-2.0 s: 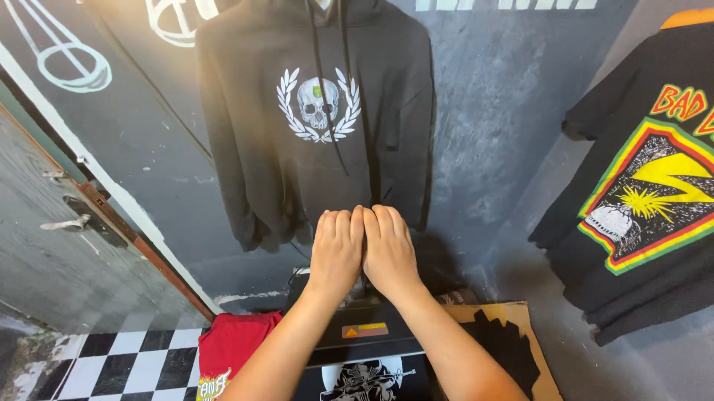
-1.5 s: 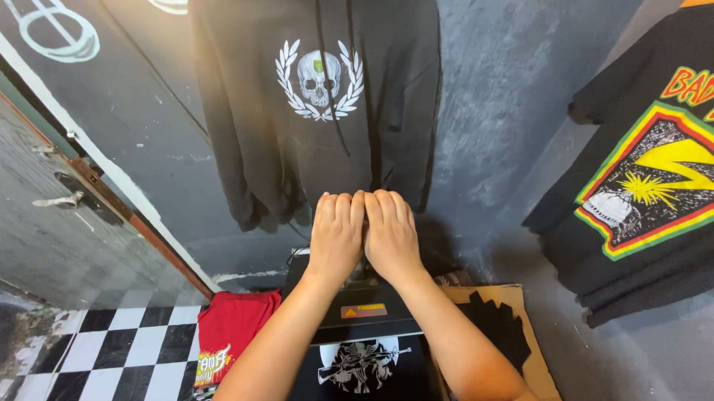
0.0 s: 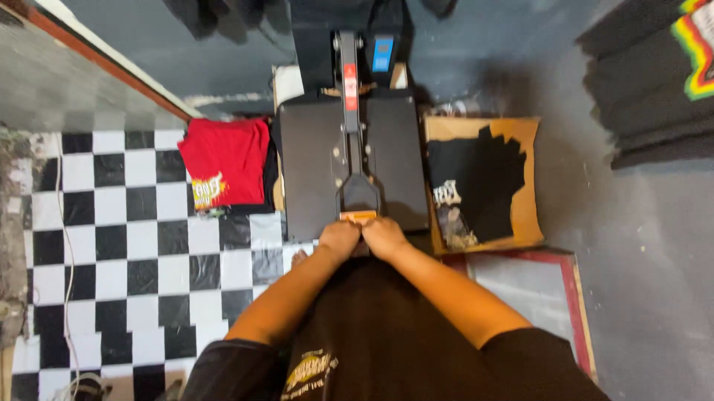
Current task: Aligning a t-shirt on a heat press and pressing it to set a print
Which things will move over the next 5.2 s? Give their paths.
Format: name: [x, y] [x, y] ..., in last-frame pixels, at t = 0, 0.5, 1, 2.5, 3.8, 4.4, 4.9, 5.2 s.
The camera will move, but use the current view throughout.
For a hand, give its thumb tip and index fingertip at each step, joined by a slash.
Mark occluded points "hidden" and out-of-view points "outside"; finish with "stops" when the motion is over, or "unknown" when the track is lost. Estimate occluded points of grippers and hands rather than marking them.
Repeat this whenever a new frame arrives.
heat press top plate with lever handle: [354, 162] [354, 162] [355, 160] [355, 165] [355, 125] [349, 88] stops
left hand: [349, 229]/[349, 236] [351, 228]/[352, 229] [351, 230]/[352, 224] [360, 251]/[354, 233] [335, 48]/[312, 31] [324, 176]/[306, 149] [354, 243]/[345, 228] [353, 272]/[346, 257]
right hand: [369, 229]/[371, 231] [368, 229]/[369, 233] [366, 234]/[367, 230] [375, 248]/[374, 232] [363, 48]/[371, 21] [369, 170]/[375, 145] [378, 236]/[380, 222] [367, 266]/[369, 256]

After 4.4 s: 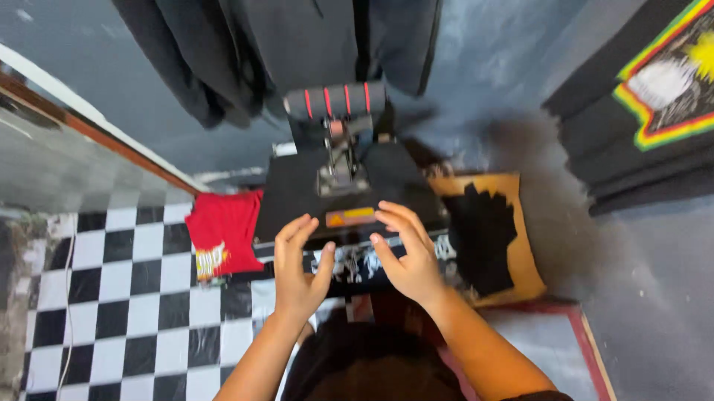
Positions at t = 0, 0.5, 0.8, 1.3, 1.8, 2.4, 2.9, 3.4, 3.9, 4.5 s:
black t-shirt with white woman-and-rifle print: [355, 267] [355, 267] [355, 267] [355, 278] [352, 272] [350, 271] [356, 287] [353, 306] stops
left hand: [332, 244]/[316, 220] [361, 308]/[352, 292] [361, 344]/[354, 327] [289, 342]/[284, 333] [280, 325]/[265, 321] [276, 323]/[265, 325] [276, 352]/[268, 352] [330, 338]/[314, 319] [333, 338]/[318, 310] [337, 337]/[321, 308]
right hand: [372, 236]/[376, 213] [384, 301]/[385, 285] [376, 336]/[376, 325] [425, 321]/[430, 307] [423, 305]/[438, 295] [428, 302]/[440, 301] [436, 330]/[445, 326] [342, 357]/[346, 328] [387, 340]/[399, 313] [380, 352]/[390, 322]

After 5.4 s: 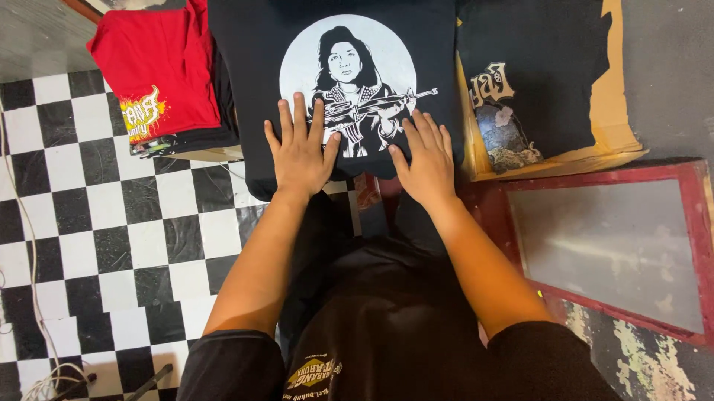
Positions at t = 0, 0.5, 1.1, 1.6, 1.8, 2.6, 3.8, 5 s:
left hand: [339, 134]/[319, 100] [337, 138]/[319, 105] [318, 135]/[297, 104] [320, 134]/[297, 104] [318, 134]/[297, 104] [316, 134]/[295, 106] [315, 143]/[296, 113] [317, 147]/[298, 118]
right hand: [390, 148]/[403, 123] [380, 131]/[394, 100] [385, 148]/[395, 119] [352, 147]/[361, 111] [392, 141]/[408, 106] [394, 142]/[409, 109] [358, 136]/[374, 99] [392, 140]/[406, 107]

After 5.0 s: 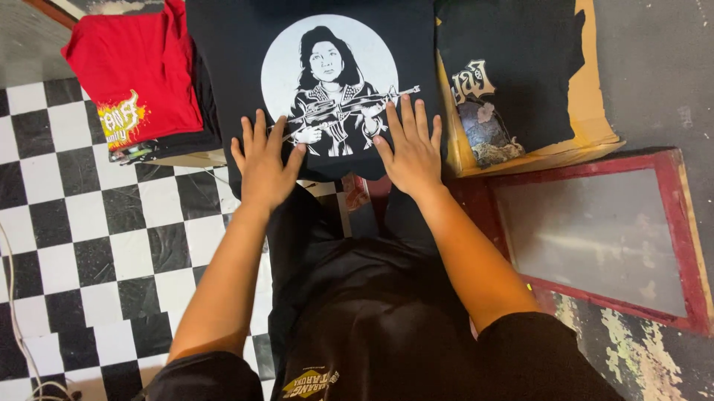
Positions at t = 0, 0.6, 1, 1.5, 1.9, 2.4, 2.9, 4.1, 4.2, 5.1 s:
left hand: [304, 146]/[284, 118] [302, 135]/[284, 105] stops
right hand: [378, 137]/[391, 105] [362, 140]/[375, 112] [369, 133]/[384, 102] [358, 145]/[363, 122] [363, 134]/[377, 100] [356, 136]/[374, 100] [367, 131]/[381, 95] [368, 133]/[379, 99] [355, 133]/[372, 96] [368, 113]/[384, 80]

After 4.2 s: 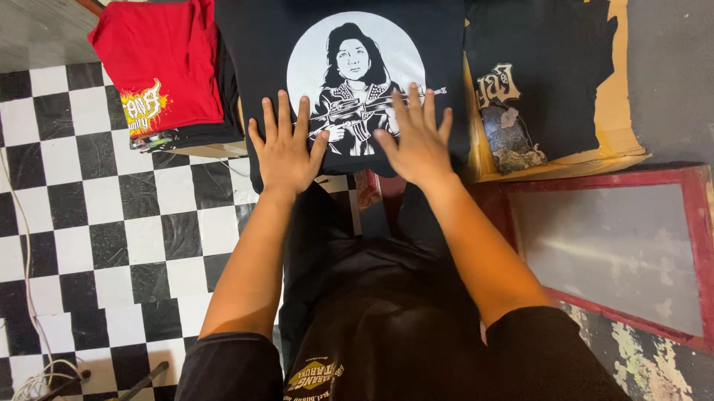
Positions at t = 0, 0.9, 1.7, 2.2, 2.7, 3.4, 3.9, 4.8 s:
black t-shirt with white woman-and-rifle print: [355, 82] [355, 82] [355, 82] [356, 80] [356, 82] [357, 87] [355, 91] [355, 109]
left hand: [329, 130]/[305, 99] [326, 133]/[302, 96] [338, 163]/[324, 129] [254, 158]/[234, 144] [243, 145]/[249, 151] [236, 152]/[222, 150] [233, 150]/[239, 156] [229, 154]/[232, 160]
right hand: [376, 130]/[395, 92] [391, 110]/[409, 77] [397, 149]/[411, 120] [467, 125]/[480, 113] [472, 119]/[463, 132] [484, 113]/[496, 118] [480, 115]/[491, 110] [489, 128]/[501, 132]

